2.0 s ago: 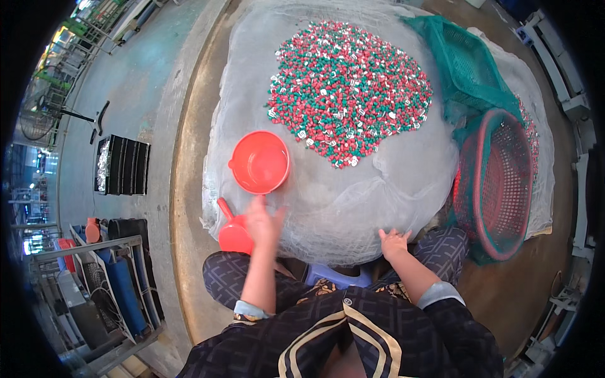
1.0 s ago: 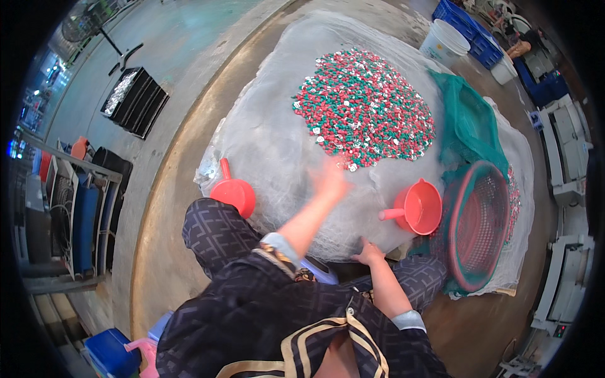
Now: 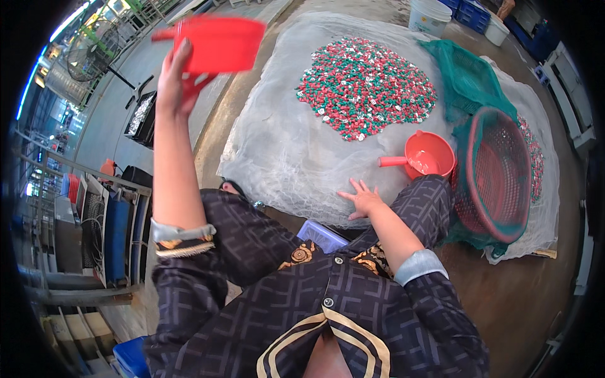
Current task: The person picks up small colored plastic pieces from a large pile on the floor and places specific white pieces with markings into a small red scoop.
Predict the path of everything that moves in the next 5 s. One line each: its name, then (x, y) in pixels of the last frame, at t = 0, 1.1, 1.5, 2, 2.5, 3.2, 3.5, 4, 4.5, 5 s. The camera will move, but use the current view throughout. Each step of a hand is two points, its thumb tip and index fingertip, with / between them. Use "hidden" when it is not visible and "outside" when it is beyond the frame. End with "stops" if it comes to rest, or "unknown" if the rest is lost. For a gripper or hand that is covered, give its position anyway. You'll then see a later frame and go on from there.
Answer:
small red scoop: (219, 44) (338, 112) (285, 121) (310, 92) (423, 130) stops
left hand: (191, 45)/(190, 41) (320, 116)/(317, 102) (266, 137)/(262, 126) (314, 119)/(315, 113) (412, 138)/(420, 138) (340, 137)/(341, 135) (351, 147)/(353, 143) (348, 135)/(346, 132) (352, 149)/(353, 146) (348, 147)/(347, 144)
right hand: (352, 220)/(341, 191) (324, 154)/(309, 165) (358, 160)/(364, 157) (360, 155)/(364, 151) (408, 185)/(412, 190) (377, 161)/(378, 159) (358, 153)/(359, 151) (354, 166)/(358, 163) (366, 151)/(361, 153) (361, 142)/(357, 149)

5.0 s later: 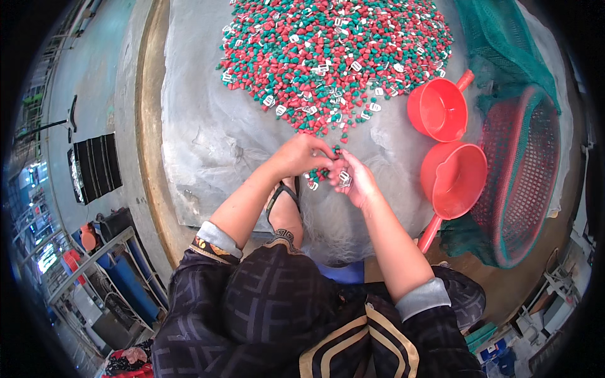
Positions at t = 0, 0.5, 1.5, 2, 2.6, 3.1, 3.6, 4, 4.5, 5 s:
pair of white buckles: (344, 178) (434, 116) stops
white slotted buckle: hidden (327, 160) hidden hidden (499, 183) (497, 176) (497, 177) (497, 178) (500, 204) hidden
left hand: (326, 164)/(323, 155) (339, 172)/(338, 163) (272, 122)/(266, 116) (269, 125)/(265, 120) stops
right hand: (344, 149)/(341, 164) (413, 116)/(414, 115) (530, 176)/(525, 175) (527, 175)/(514, 168) (529, 176)/(511, 155) (537, 180)/(515, 146) (539, 182)/(515, 143) (538, 180)/(516, 145) (526, 183)/(509, 172) (537, 219)/(528, 207)

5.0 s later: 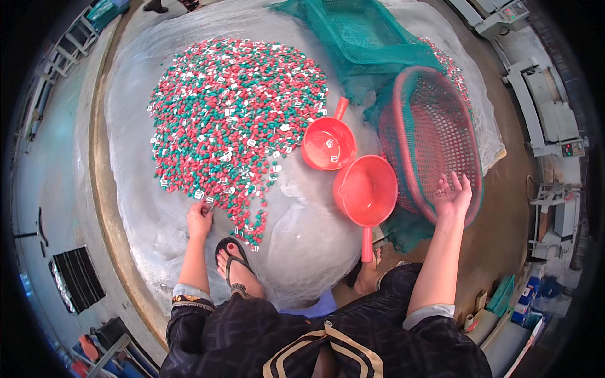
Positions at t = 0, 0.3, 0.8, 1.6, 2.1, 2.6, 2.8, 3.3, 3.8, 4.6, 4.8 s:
left hand: (210, 213)/(206, 207) (210, 213)/(207, 207) (210, 209)/(206, 207) (212, 201)/(208, 195) (200, 201)/(198, 198) (234, 223)/(236, 217) (266, 234)/(271, 228) (207, 211)/(207, 207) (217, 207)/(211, 200) (212, 202)/(208, 197) (234, 212)/(230, 208)
right hand: (464, 174)/(451, 171) (478, 176)/(466, 171) (401, 167)/(397, 164) (282, 231)/(275, 238) (274, 242)/(273, 235) (267, 233)/(267, 230) (272, 217)/(268, 223) (439, 154)/(446, 154) (272, 229)/(272, 220) (263, 226)/(264, 225) (274, 210)/(272, 215)

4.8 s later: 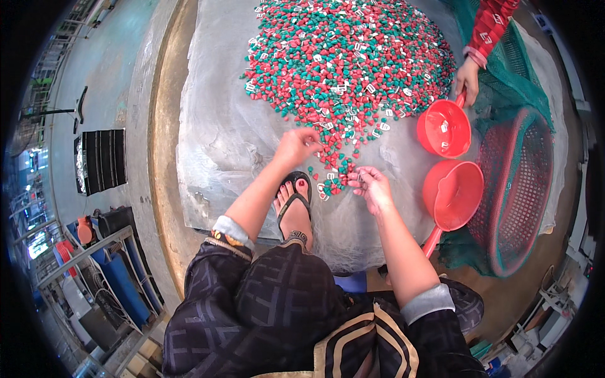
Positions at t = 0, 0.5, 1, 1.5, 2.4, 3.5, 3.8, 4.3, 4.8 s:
handful of white buckles: (362, 178) (364, 194) (362, 193) (358, 192) (373, 191) (451, 222) (488, 227) (490, 219) (478, 216)
left hand: (319, 149)/(317, 143) (328, 180)/(334, 170) (324, 178)/(327, 171) (321, 169)/(327, 161) (322, 177)/(321, 171) (320, 179)/(314, 173) (434, 135)/(430, 128) (493, 224)/(497, 210) (477, 221)/(482, 214)
right hand: (362, 167)/(356, 169) (373, 171)/(354, 181) (375, 171)/(351, 178) (374, 170)/(347, 175) (399, 172)/(365, 172) (463, 214)/(458, 215) (499, 208)/(491, 216) (508, 216)/(496, 197) (497, 214)/(485, 195)

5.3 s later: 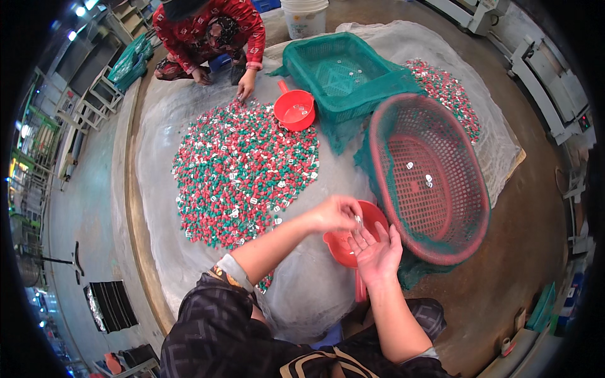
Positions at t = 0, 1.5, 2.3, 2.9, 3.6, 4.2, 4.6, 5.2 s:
left hand: (358, 222)/(358, 215) (253, 242)/(254, 225) (298, 249)/(297, 244) (275, 241)/(284, 228) (286, 232)/(285, 229) (269, 221)/(261, 207) (282, 256)/(286, 240) (245, 242)/(245, 236)
right hand: (394, 226)/(375, 222) (335, 248)/(335, 245) (331, 257)/(326, 259) (330, 259)/(325, 270) (329, 259)/(324, 270) (332, 257)/(325, 273) (335, 249)/(319, 265) (336, 253)/(326, 267)

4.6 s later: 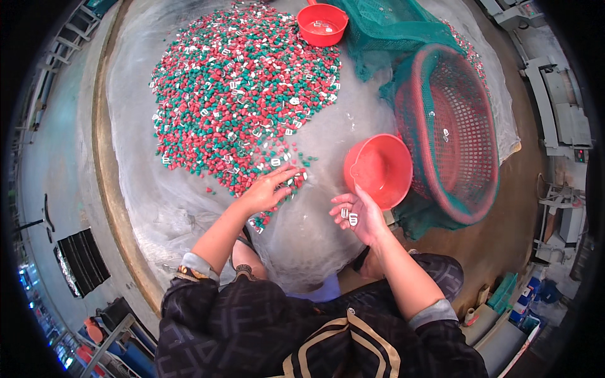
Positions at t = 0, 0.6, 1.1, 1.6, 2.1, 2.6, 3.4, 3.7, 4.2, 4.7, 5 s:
handful of white buckles: (350, 216) (354, 218) (313, 216) (305, 201) (298, 189) (299, 200) hidden hidden hidden hidden hidden
left hand: (285, 188)/(291, 169) (238, 169)/(239, 161) (269, 164)/(272, 161) (276, 187)/(275, 183) (261, 192)/(261, 187) (257, 195)/(256, 197) (264, 193)/(262, 186) (258, 187)/(254, 183) (259, 189)/(258, 188) (257, 189)/(255, 188) (247, 185)/(247, 184)
right hand: (358, 185)/(335, 202) (356, 190)/(341, 205) (318, 187)/(297, 196) (287, 198)/(292, 194) (292, 194)/(294, 192) (293, 197)/(291, 192) (280, 206)/(276, 198) (298, 182)/(297, 170) (302, 187)/(299, 180) (293, 200)/(294, 191) (298, 198)/(298, 195)

